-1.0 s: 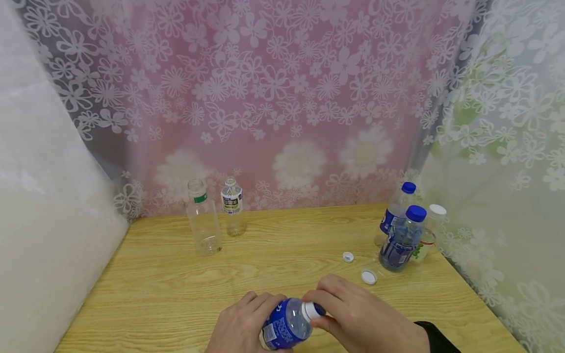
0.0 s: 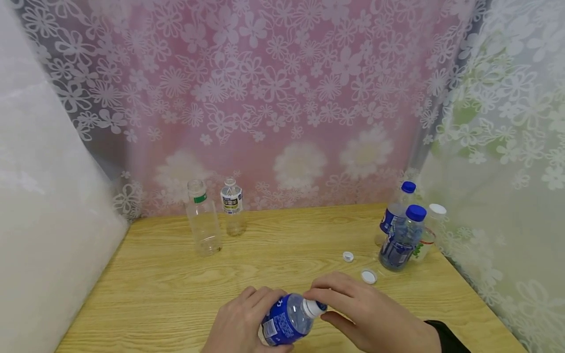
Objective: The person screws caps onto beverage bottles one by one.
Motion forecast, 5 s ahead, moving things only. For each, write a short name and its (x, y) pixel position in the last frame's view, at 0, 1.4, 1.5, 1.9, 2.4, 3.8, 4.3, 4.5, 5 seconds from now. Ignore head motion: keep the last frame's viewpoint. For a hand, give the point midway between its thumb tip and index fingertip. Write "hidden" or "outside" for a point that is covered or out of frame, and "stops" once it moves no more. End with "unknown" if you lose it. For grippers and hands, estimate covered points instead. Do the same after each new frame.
blue-labelled clear bottle: (287, 320) (287, 322) (287, 322) (289, 323) (290, 322) (367, 224) (365, 225) (364, 224) (369, 223)
white cap with blue top: (316, 307) (316, 309) (315, 312) (318, 313) (318, 309) (384, 197) (380, 200) (380, 201) (385, 201)
left hand: (296, 318) (296, 319) (296, 320) (297, 322) (298, 320) (277, 295) (272, 294) stops
right hand: (316, 308) (312, 309) (313, 312) (316, 316) (315, 312) (383, 197) (380, 201) stops

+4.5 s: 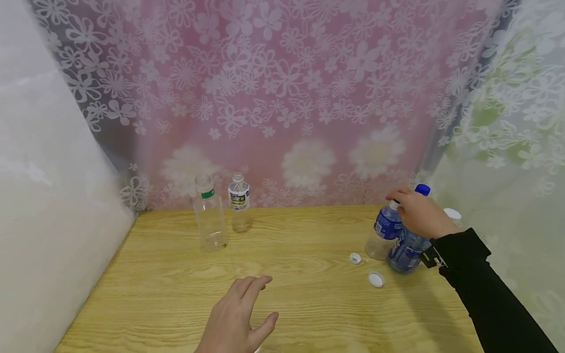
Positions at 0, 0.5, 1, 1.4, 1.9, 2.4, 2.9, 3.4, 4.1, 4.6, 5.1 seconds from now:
large clear bottle with green label: (210, 216) (210, 216) (210, 216) (210, 216) (210, 216) (210, 216) (210, 216) (210, 216) (211, 213) (211, 216) (220, 232)
left hand: (279, 296) (280, 295) (281, 296) (281, 299) (282, 296) (267, 283) (228, 245) (208, 220) (210, 212) (213, 216) (224, 232)
right hand: (393, 204) (390, 205) (377, 212) (359, 231) (340, 273) (332, 293) (329, 297) (331, 298) (336, 300) (338, 301) (340, 301)

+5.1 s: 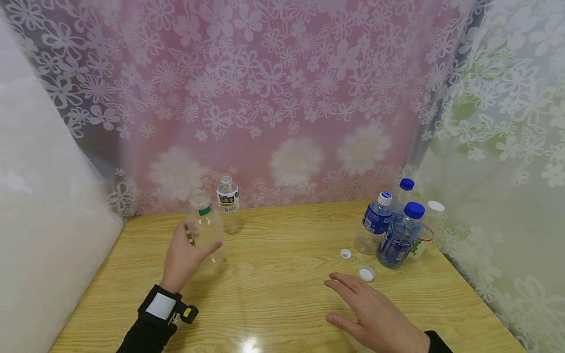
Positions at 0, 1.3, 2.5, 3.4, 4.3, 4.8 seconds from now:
large clear bottle with green label: (207, 233) (255, 267) (275, 289) (280, 292) (291, 299) (294, 302)
wide white cap: (366, 275) hidden (363, 275) (365, 279) (343, 269) (339, 255)
left hand: (213, 233) (260, 266) (278, 296) (283, 300) (289, 308) (291, 312)
right hand: (329, 297) (347, 278) (360, 276) (363, 281) (338, 266) (339, 258)

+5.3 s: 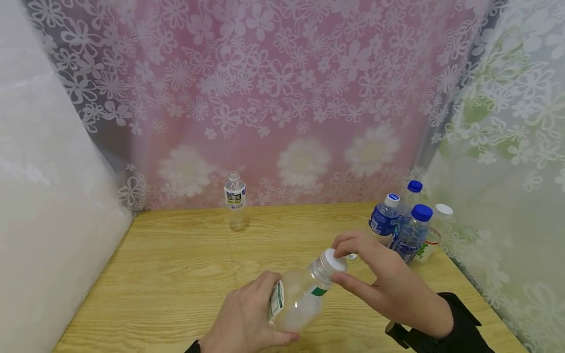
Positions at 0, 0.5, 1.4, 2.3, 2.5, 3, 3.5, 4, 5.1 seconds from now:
wide white cap: (335, 260) (333, 274) (340, 281) (337, 280) (337, 281) (342, 283) (340, 283) (340, 284) (342, 288)
right hand: (336, 266) (332, 275) (337, 283) (338, 281) (342, 282) (341, 283) (341, 283) (339, 285) (343, 291)

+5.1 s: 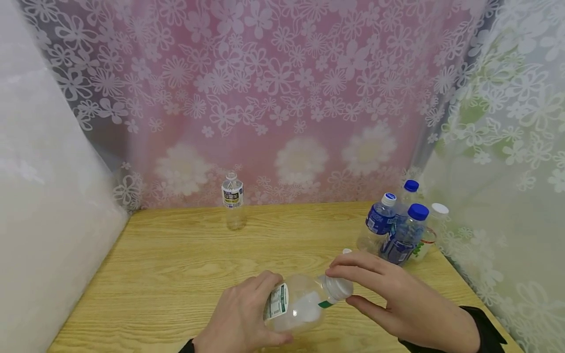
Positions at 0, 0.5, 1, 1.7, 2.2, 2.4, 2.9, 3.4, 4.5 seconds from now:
large clear bottle with green label: (299, 303) (301, 303) (302, 305) (304, 301) (331, 296) (363, 296) (408, 274) (420, 263) (418, 260)
wide white cap: (340, 286) (342, 286) (342, 285) (340, 281) (370, 265) (394, 256) (448, 237) (454, 224) (446, 226)
left hand: (294, 310) (295, 310) (294, 313) (299, 305) (298, 299) (295, 297) (290, 292) (288, 289) (285, 288)
right hand: (340, 289) (340, 288) (338, 286) (336, 281) (364, 265) (389, 257) (438, 235) (445, 224) (438, 222)

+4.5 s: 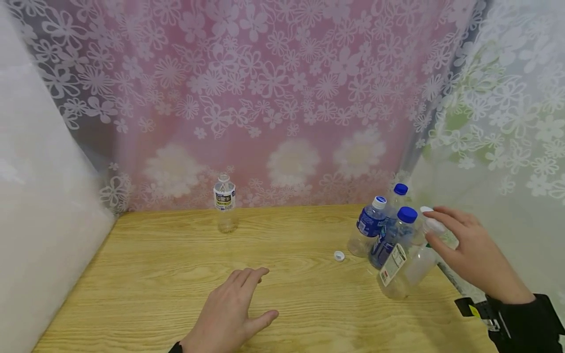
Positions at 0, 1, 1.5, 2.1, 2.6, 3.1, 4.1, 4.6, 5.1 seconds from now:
left hand: (278, 291) (275, 285) (272, 282) (250, 257) (237, 234) (225, 212) (230, 201) (230, 204) (231, 208)
right hand: (426, 224) (354, 272) (333, 289) (323, 297) (318, 306) (314, 311) (319, 313) stops

